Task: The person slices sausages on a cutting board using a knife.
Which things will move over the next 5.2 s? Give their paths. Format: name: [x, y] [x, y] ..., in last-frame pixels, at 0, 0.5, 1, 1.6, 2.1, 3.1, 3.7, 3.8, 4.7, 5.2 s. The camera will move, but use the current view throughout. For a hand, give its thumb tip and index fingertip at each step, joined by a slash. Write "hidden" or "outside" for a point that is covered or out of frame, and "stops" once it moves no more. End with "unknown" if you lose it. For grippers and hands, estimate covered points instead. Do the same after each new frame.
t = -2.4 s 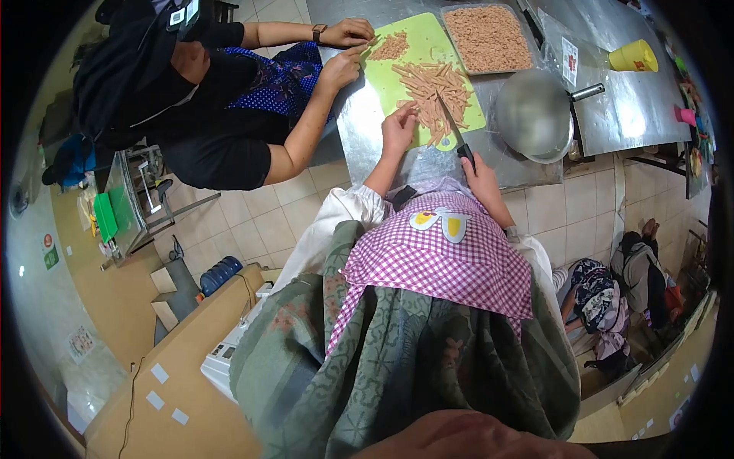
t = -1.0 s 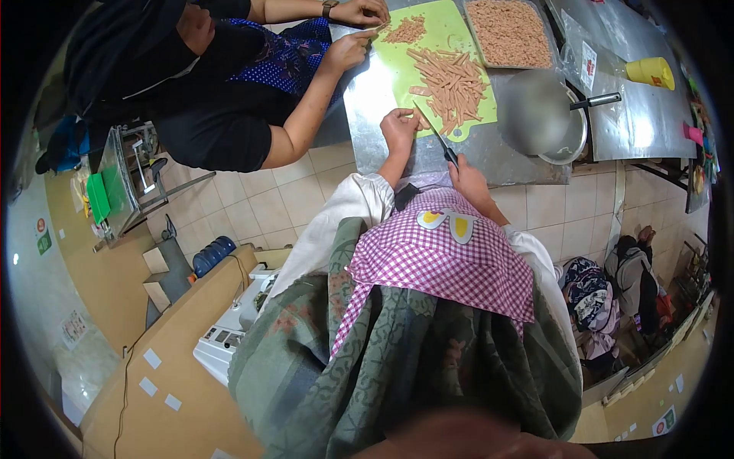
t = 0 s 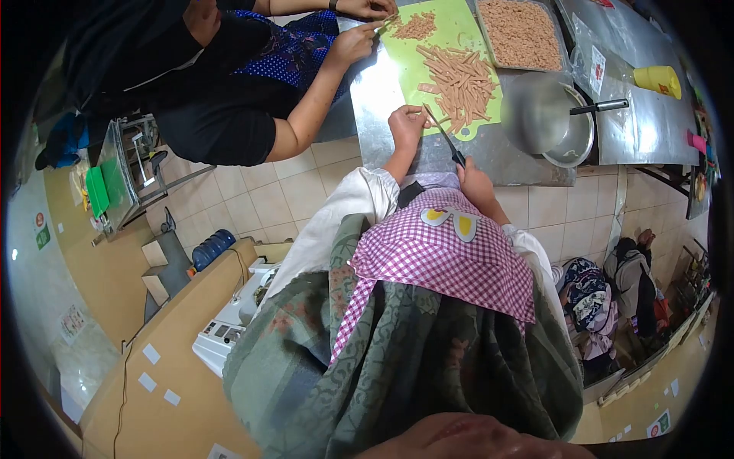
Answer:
short pink sausage piece: [424, 119] [427, 120] [429, 117] [428, 119] [429, 118] [430, 114] [427, 103] [430, 110] stops
left hand: [426, 113]/[421, 111] [426, 112]/[422, 110] [425, 112]/[422, 110] [427, 112]/[425, 112] [429, 118]/[426, 114] [409, 101]/[411, 95] [424, 103]/[421, 100] [427, 111]/[424, 107] stops

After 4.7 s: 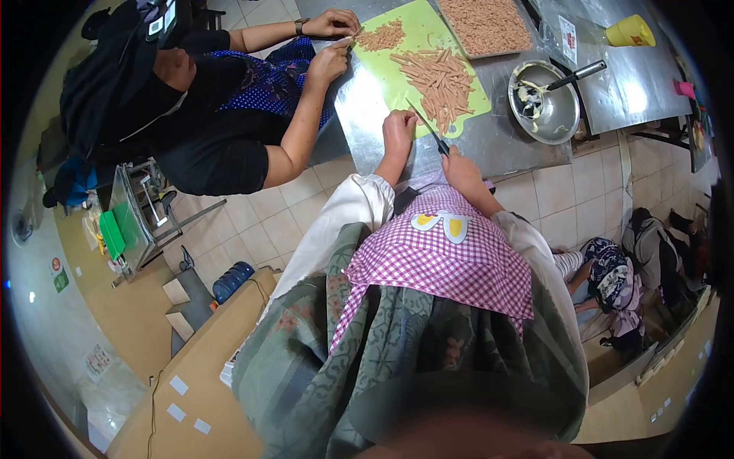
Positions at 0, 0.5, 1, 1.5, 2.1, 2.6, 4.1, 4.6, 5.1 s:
black-handled knife: [432, 132] [442, 144] [434, 137] [438, 143] [435, 138] [430, 136] [472, 142] [481, 125] [478, 115]
left hand: [415, 119]/[411, 116] [414, 118]/[411, 115] [413, 118]/[412, 116] [412, 119]/[409, 119] [410, 118]/[406, 118] [411, 120]/[407, 119] [422, 125]/[419, 112] [409, 140]/[410, 130] [423, 147]/[423, 138]
right hand: [443, 157]/[453, 155] [456, 174]/[464, 171] [446, 162]/[454, 160] [454, 170]/[462, 167] [447, 162]/[455, 158] [443, 160]/[452, 158] [486, 165]/[491, 156] [493, 138]/[493, 133] [494, 134]/[497, 126]

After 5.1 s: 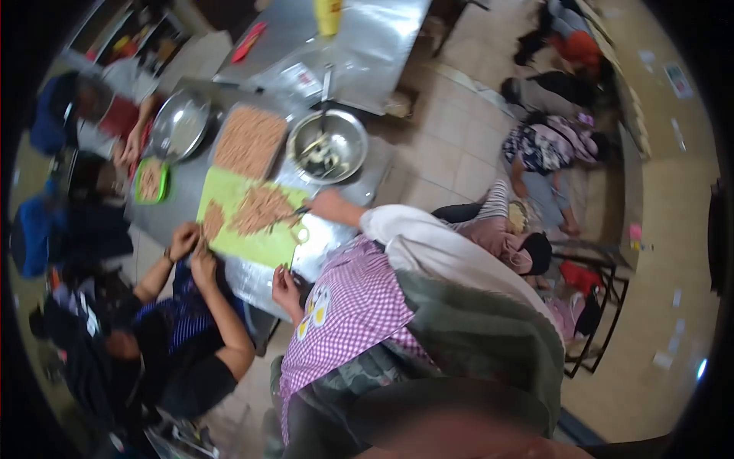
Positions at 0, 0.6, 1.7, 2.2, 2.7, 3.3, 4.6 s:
black-handled knife: [291, 215] [300, 211] [314, 214] [312, 211] [305, 210] stops
left hand: [285, 271]/[281, 265] [303, 234]/[293, 232] [268, 237]/[264, 234] [271, 249]/[269, 243] [273, 251]/[270, 246] [271, 250]/[270, 246] [275, 253]/[278, 247]
right hand: [312, 213]/[310, 206] [318, 217]/[316, 207] [337, 209]/[335, 203] [332, 207]/[331, 200] [325, 209]/[321, 203] [328, 210]/[327, 204] [325, 208]/[327, 197]

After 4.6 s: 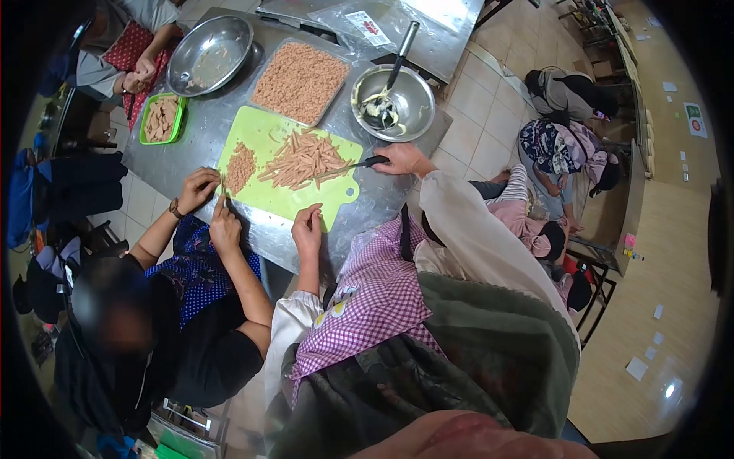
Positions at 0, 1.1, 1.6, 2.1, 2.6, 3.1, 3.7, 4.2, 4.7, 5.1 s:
black-handled knife: [353, 166] [347, 179] [356, 185] [345, 181] [334, 172] [302, 196] [307, 196] [303, 212] [308, 214] [314, 209]
handful of pink sausage pieces: hidden [149, 130] [147, 125] [135, 133] [213, 191] [276, 225] [281, 211] [281, 211] [277, 212] [274, 213]
left hand: [314, 213]/[318, 206] [151, 131]/[139, 129] [155, 123]/[148, 128] [138, 127]/[132, 130] [212, 183]/[207, 181] [278, 224]/[272, 220] [301, 222]/[270, 209] [293, 226]/[271, 214] [276, 226]/[268, 223] [274, 226]/[268, 224]
right hand: [378, 169]/[380, 157] [369, 178]/[365, 161] [376, 184]/[371, 166] [370, 180]/[367, 167] [357, 172]/[360, 162] [323, 202]/[328, 191] [324, 205]/[331, 194] [329, 222]/[334, 211] [333, 227]/[339, 217] [336, 225]/[342, 216]

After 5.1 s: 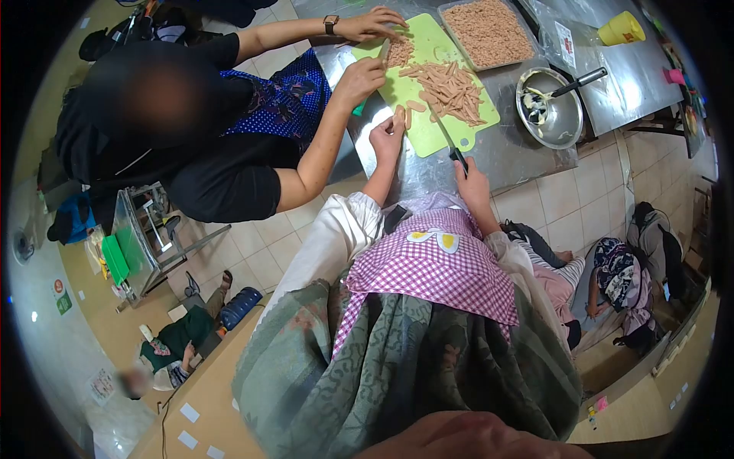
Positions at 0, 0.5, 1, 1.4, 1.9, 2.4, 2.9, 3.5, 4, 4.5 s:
black-handled knife: [447, 137] [447, 141] [448, 144] [451, 146] [455, 150] stops
handful of pink sausage pieces: [408, 112] [412, 114] [418, 126] [419, 127] [420, 127] [421, 127] [417, 122] [415, 122] [416, 122] [413, 114]
left hand: [401, 121]/[395, 116] [416, 127]/[412, 119] [431, 148]/[425, 130] [418, 138]/[414, 124] [413, 124]/[410, 115] [420, 124]/[417, 115] [430, 147]/[428, 130] [428, 147]/[431, 138] [413, 117]/[407, 108] [429, 153]/[431, 143]
right hand: [456, 164]/[464, 162] [458, 168]/[466, 167] [460, 171]/[469, 167] [464, 173]/[472, 171] [468, 179]/[475, 177] stops

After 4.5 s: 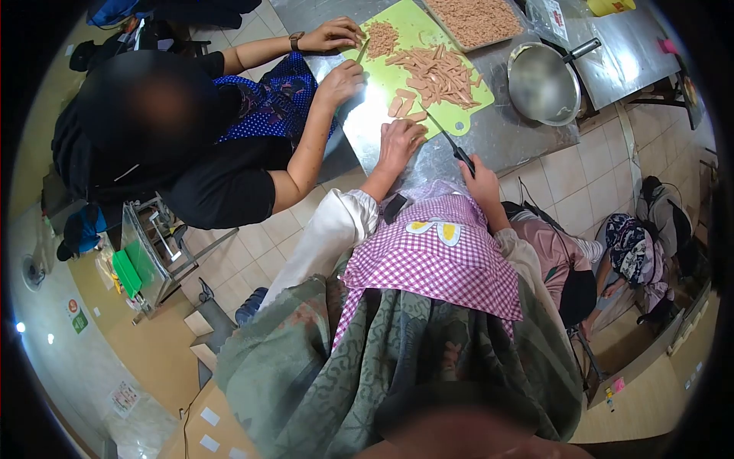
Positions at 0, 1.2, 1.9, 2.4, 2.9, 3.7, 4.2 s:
black-handled knife: [448, 139] [447, 136] [443, 137] [439, 135] [437, 134] [437, 146] [431, 141]
left hand: [423, 141]/[424, 130] [417, 113]/[415, 107] [424, 127]/[418, 118] [414, 121]/[410, 113] [416, 122]/[412, 116] stops
right hand: [462, 163]/[470, 162] [462, 162]/[471, 160] [457, 162]/[465, 159] [451, 159]/[460, 157] [449, 160]/[457, 158] [447, 173]/[456, 169] [444, 171]/[453, 168]

